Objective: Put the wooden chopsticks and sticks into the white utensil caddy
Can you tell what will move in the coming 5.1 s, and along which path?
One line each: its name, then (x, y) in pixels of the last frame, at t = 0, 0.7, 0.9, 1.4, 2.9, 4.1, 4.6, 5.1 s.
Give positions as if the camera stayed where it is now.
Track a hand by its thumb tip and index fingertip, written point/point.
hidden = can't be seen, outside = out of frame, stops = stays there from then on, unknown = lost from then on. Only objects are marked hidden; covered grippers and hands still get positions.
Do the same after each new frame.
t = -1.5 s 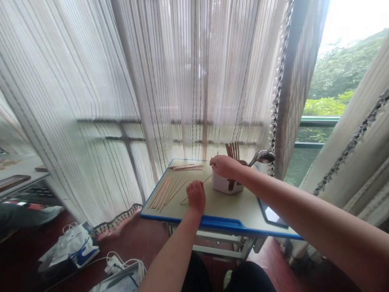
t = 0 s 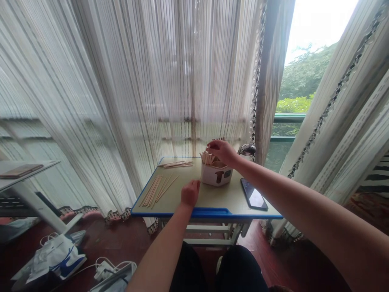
light wooden stick: (203, 168) (206, 147) (204, 152) hidden hidden hidden hidden hidden
light wooden stick: (167, 190) (167, 190) (167, 190) (167, 190) (186, 184) (177, 181) (182, 178) (208, 178)
left hand: (199, 183)/(199, 183) (199, 181)/(199, 184) (199, 181)/(199, 184) (198, 181)/(198, 184) (184, 186)/(184, 186) (181, 180)/(184, 181) (187, 181)/(188, 183) (207, 184)/(208, 183)
right hand: (208, 149)/(207, 147) (208, 134)/(206, 132) (204, 143)/(202, 143) (202, 145)/(201, 147) (207, 187)/(206, 183) (201, 194)/(199, 194) (203, 190)/(200, 190) (215, 166)/(211, 163)

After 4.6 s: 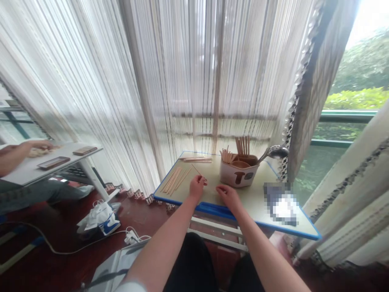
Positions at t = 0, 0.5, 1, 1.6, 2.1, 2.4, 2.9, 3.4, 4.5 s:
light wooden stick: (199, 174) (228, 179) (245, 140) (230, 150) (226, 150) (224, 150) hidden hidden hidden
light wooden stick: hidden hidden (182, 181) (182, 181) (182, 181) (182, 181) (182, 181) (182, 181) (203, 175)
left hand: (204, 177)/(205, 179) (224, 183)/(225, 182) (216, 170)/(211, 168) (213, 174)/(209, 176) (214, 176)/(211, 176) (215, 177)/(210, 177) (210, 180)/(209, 177) (202, 180)/(197, 175) (203, 177)/(204, 175)
right hand: (219, 189)/(217, 188) (234, 166)/(230, 162) (262, 129)/(256, 128) (231, 142)/(231, 146) unknown

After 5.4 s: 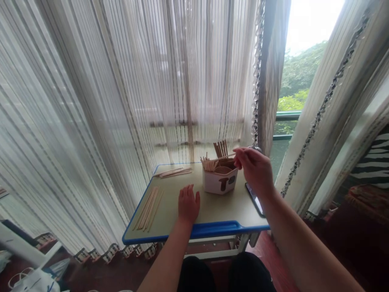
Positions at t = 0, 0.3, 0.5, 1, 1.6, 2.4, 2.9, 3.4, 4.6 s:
light wooden stick: (224, 157) (216, 155) (207, 155) (203, 159) hidden hidden hidden hidden hidden
light wooden stick: (155, 211) (155, 211) (155, 211) (155, 211) (155, 211) (168, 212) (178, 200) (221, 134) (208, 159)
small bunch of wooden sticks: (147, 208) (147, 208) (147, 208) (147, 208) (147, 208) (152, 197) (162, 195) (182, 188) (185, 189)
left hand: (197, 192)/(194, 185) (199, 193)/(198, 189) (198, 195)/(198, 190) (197, 194)/(197, 191) (191, 194)/(190, 191) (151, 210)/(152, 202) (160, 204)/(163, 201) (188, 194)/(187, 197) (189, 195)/(190, 197)
right hand: (236, 153)/(231, 154) (217, 139)/(219, 148) (208, 144)/(211, 152) (202, 151)/(202, 153) (189, 150)/(187, 149) (167, 198)/(163, 198) (194, 192)/(193, 194) (231, 140)/(220, 136) (206, 154)/(206, 155)

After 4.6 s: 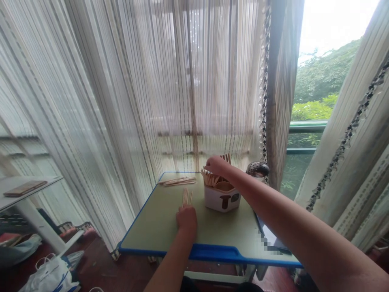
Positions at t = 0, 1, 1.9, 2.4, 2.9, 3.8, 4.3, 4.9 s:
small bunch of wooden sticks: (187, 200) (184, 202) (179, 206) stops
light wooden stick: hidden (195, 207) (207, 205) (223, 152) hidden hidden hidden hidden
light wooden stick: hidden hidden hidden (181, 223) (181, 223) (185, 220) (193, 204) (192, 202)
left hand: (188, 209)/(190, 210) (189, 211)/(189, 208) (200, 211)/(202, 211) (209, 200)/(201, 193) (206, 203)/(201, 198) (189, 211)/(191, 212) (189, 207)/(189, 205) (190, 209)/(190, 207)
right hand: (207, 167)/(208, 168) (235, 180)/(242, 180) (215, 187)/(213, 185) (237, 132)/(231, 131) unknown

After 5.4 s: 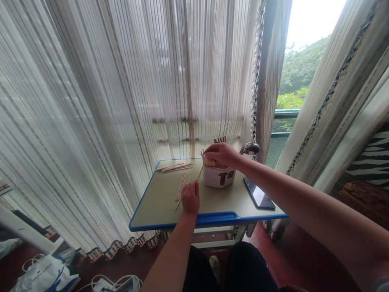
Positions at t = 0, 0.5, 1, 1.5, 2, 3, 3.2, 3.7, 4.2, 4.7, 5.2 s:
light wooden stick: (200, 173) (210, 128) (207, 151) (203, 155) hidden hidden hidden hidden hidden hidden hidden
light wooden stick: hidden (182, 197) (182, 197) (182, 197) (181, 199) (192, 201) (191, 200) (201, 183) (201, 178) (214, 150) hidden
left hand: (198, 186)/(198, 182) (200, 186)/(200, 181) (200, 185)/(197, 181) (201, 186)/(200, 183) (192, 187)/(189, 182) (199, 191)/(195, 191) (195, 191)/(195, 192) (198, 186)/(198, 184) (195, 186)/(195, 183) (193, 189)/(191, 189) (190, 191)/(190, 190)
right hand: (206, 157)/(203, 157) (218, 114)/(215, 119) (207, 143)/(207, 146) (199, 148)/(203, 150) unknown

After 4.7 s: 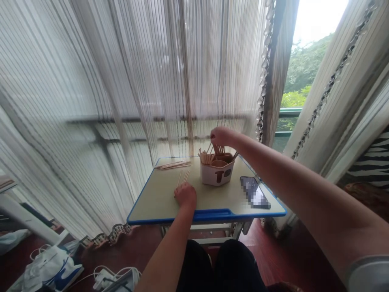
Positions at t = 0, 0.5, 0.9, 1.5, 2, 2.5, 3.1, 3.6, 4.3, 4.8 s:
large bundle of light wooden sticks: (206, 158) (206, 158) (206, 156) (209, 155) (209, 154) (206, 153) stops

